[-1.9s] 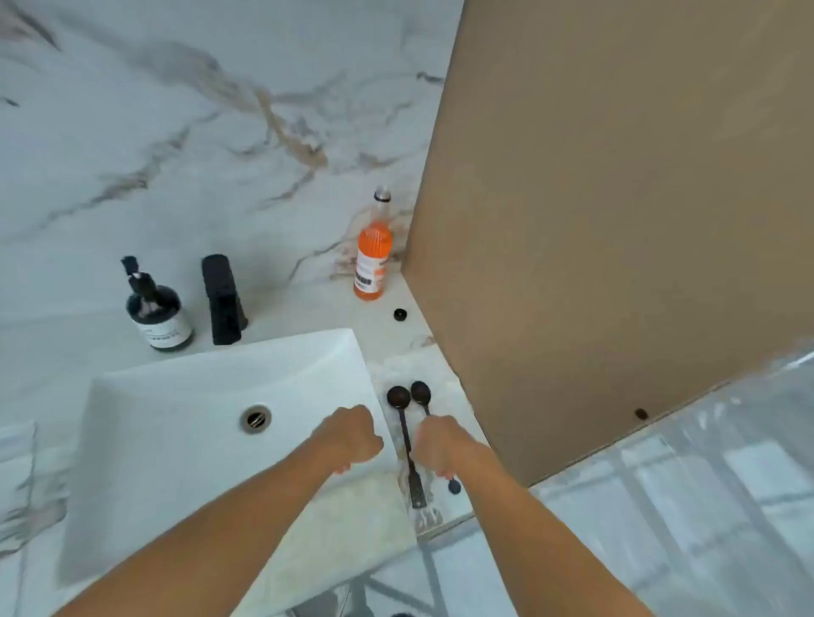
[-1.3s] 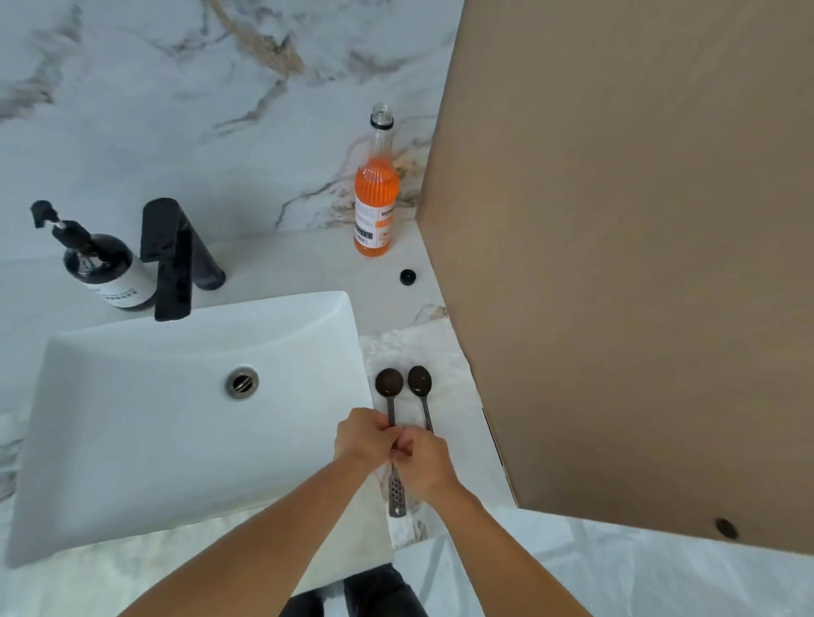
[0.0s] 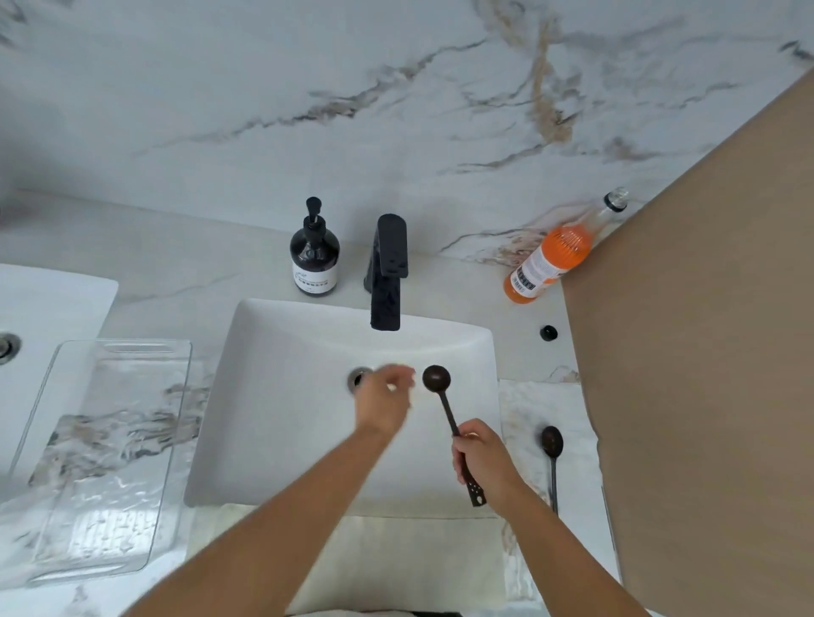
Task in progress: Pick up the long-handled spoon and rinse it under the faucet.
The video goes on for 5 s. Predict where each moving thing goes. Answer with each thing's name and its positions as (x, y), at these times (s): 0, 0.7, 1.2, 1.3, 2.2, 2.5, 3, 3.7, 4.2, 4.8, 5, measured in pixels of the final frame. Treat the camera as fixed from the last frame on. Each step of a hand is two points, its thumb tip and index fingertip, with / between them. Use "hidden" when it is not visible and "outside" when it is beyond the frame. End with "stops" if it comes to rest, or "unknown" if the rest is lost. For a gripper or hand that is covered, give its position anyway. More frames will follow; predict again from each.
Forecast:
dark round-bowled spoon with patterned handle: (455, 433) (413, 403) (411, 401) (412, 401) (415, 401) (429, 376) (397, 398) (393, 403) (424, 364) (427, 381) (422, 386)
left hand: (402, 381)/(416, 377) (389, 255)/(391, 273) (391, 245)/(395, 258) (391, 242)/(395, 255) (392, 346)/(398, 348) (396, 351)/(400, 348) (389, 340)/(396, 331) (385, 346)/(389, 341) (375, 360)/(394, 359) (339, 302)/(358, 303) (386, 223)/(387, 251)
right hand: (460, 446)/(455, 443) (419, 403)/(419, 410) (415, 401)/(419, 408) (415, 401)/(421, 409) (415, 399)/(420, 411) (434, 378)/(435, 389) (396, 398)/(385, 408) (394, 408)/(381, 419) (443, 360)/(441, 379) (430, 380)/(424, 396) (429, 388)/(422, 404)

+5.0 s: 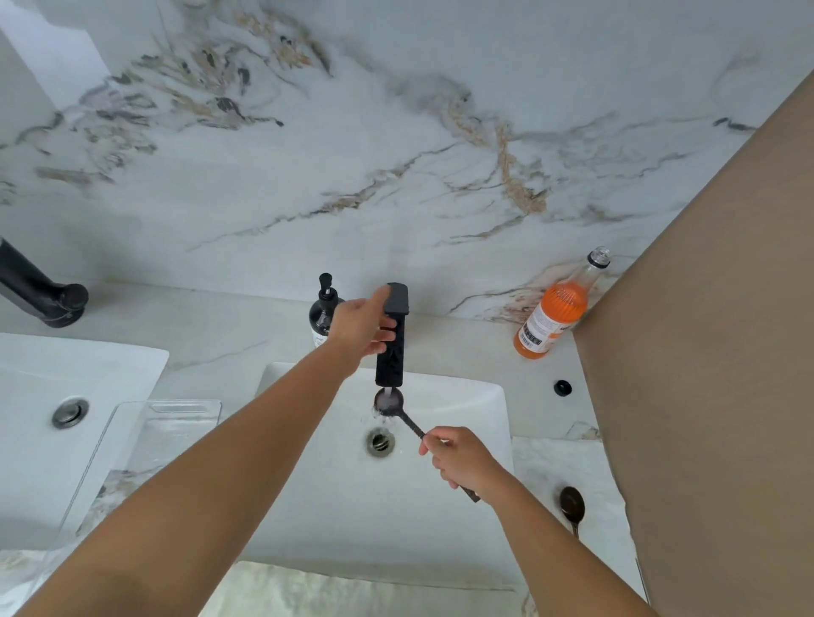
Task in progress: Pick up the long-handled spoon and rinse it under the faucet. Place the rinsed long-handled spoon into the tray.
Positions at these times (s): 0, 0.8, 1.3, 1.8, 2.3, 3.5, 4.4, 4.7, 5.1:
dark round-bowled spoon with patterned handle: (426, 441) (429, 478) (429, 433) (432, 452) (418, 442) (131, 495) (130, 508) (137, 502) (137, 502)
left hand: (385, 291)/(388, 315) (443, 455)/(443, 471) (433, 432)/(439, 438) (432, 454)/(437, 460) (423, 450)/(429, 453) (108, 513)/(113, 496) (121, 506)/(135, 488) (200, 449)/(206, 442) (424, 496)/(432, 512)
right hand: (433, 442)/(425, 458) (426, 473)/(412, 482) (436, 439)/(432, 422) (441, 449)/(435, 442) (426, 434)/(421, 435) (132, 472)/(133, 462) (142, 474)/(131, 479) (219, 434)/(209, 449) (491, 481)/(482, 473)

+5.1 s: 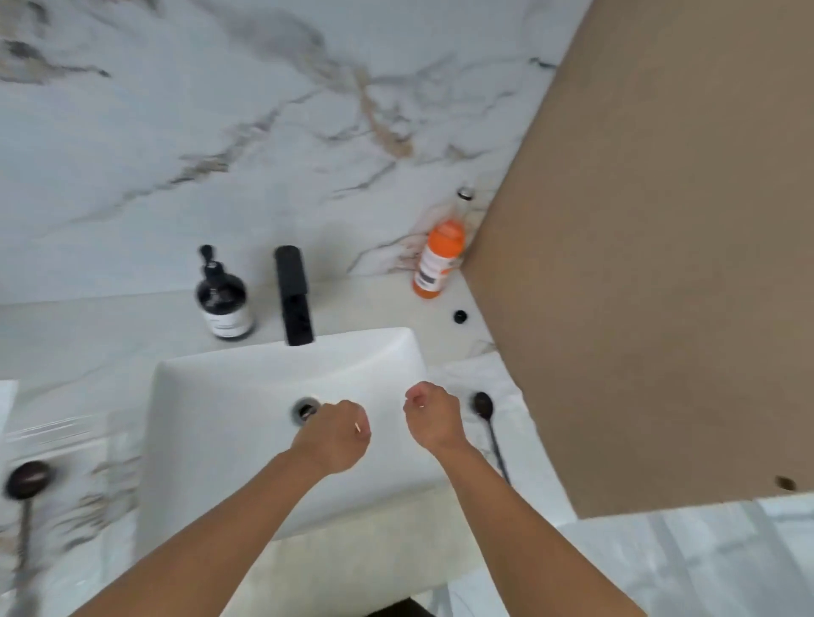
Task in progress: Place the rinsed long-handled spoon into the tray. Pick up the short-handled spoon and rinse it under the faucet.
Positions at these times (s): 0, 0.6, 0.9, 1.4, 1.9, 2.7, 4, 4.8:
dark double-ended oval spoon: (495, 443) (495, 443) (496, 456) (420, 437) (318, 435) (310, 435) (310, 424) (303, 419)
left hand: (357, 431)/(368, 442) (487, 446)/(493, 452) (491, 457)/(495, 453) (413, 406)/(423, 415) (316, 406)/(327, 414) (306, 404)/(319, 411) (307, 388)/(322, 398) (302, 381)/(316, 394)
right hand: (414, 401)/(405, 399) (506, 462)/(505, 467) (499, 467)/(500, 473) (427, 449)/(429, 454) (288, 283)/(291, 290) (289, 284)/(295, 284) (296, 376)/(297, 382) (300, 366)/(297, 368)

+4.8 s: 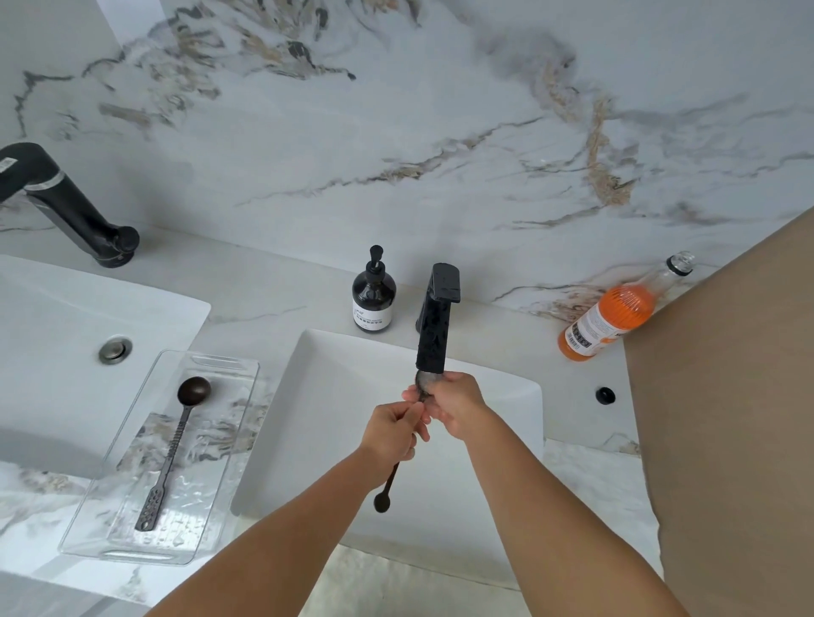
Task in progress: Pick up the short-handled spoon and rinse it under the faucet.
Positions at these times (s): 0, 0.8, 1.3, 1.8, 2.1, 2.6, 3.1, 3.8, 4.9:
dark double-ended oval spoon: (404, 443) (393, 437) (405, 440) (453, 432) (468, 401) (451, 442) (451, 465) (450, 406) (442, 450)
left hand: (416, 405)/(425, 426) (420, 374)/(426, 393) (426, 372)/(426, 396) (422, 386)/(421, 391) (423, 386)/(434, 380) (451, 292)/(447, 308) (388, 333)/(403, 364) (454, 402)/(477, 389) (440, 464)/(460, 479)
right hand: (419, 387)/(415, 388) (418, 382)/(413, 380) (426, 368)/(414, 384) (437, 410)/(428, 425) (453, 393)/(455, 418) (443, 419)/(437, 433) (442, 432)/(428, 448) (454, 406)/(442, 412) (462, 436)/(457, 444)

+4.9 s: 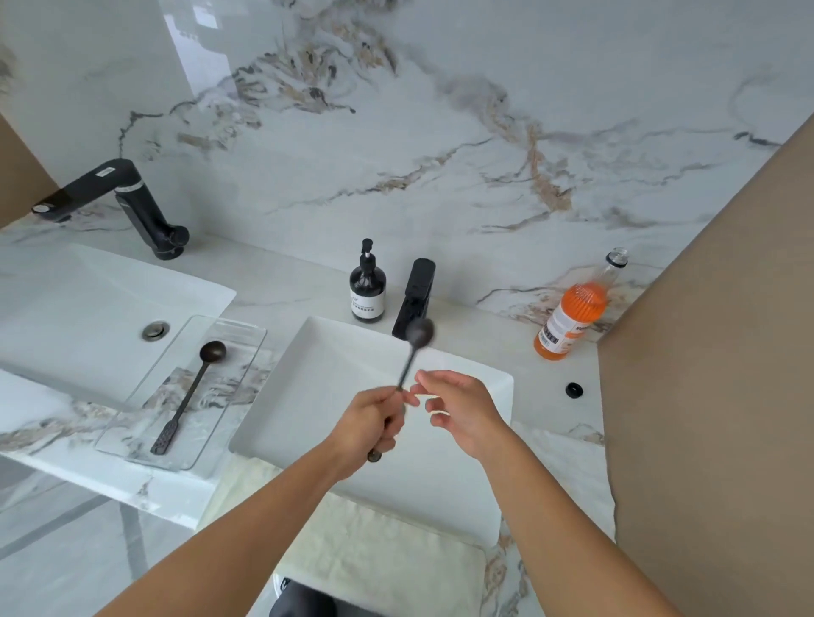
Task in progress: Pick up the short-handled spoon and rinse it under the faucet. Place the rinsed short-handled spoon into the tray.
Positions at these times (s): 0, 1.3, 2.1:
dark double-ended oval spoon: (399, 388) (198, 391) (210, 394)
left hand: (397, 400)/(413, 413) (189, 396)/(177, 407) (191, 396)/(193, 402)
right hand: (415, 375)/(413, 385) (209, 382)/(202, 390) (219, 380)/(223, 383)

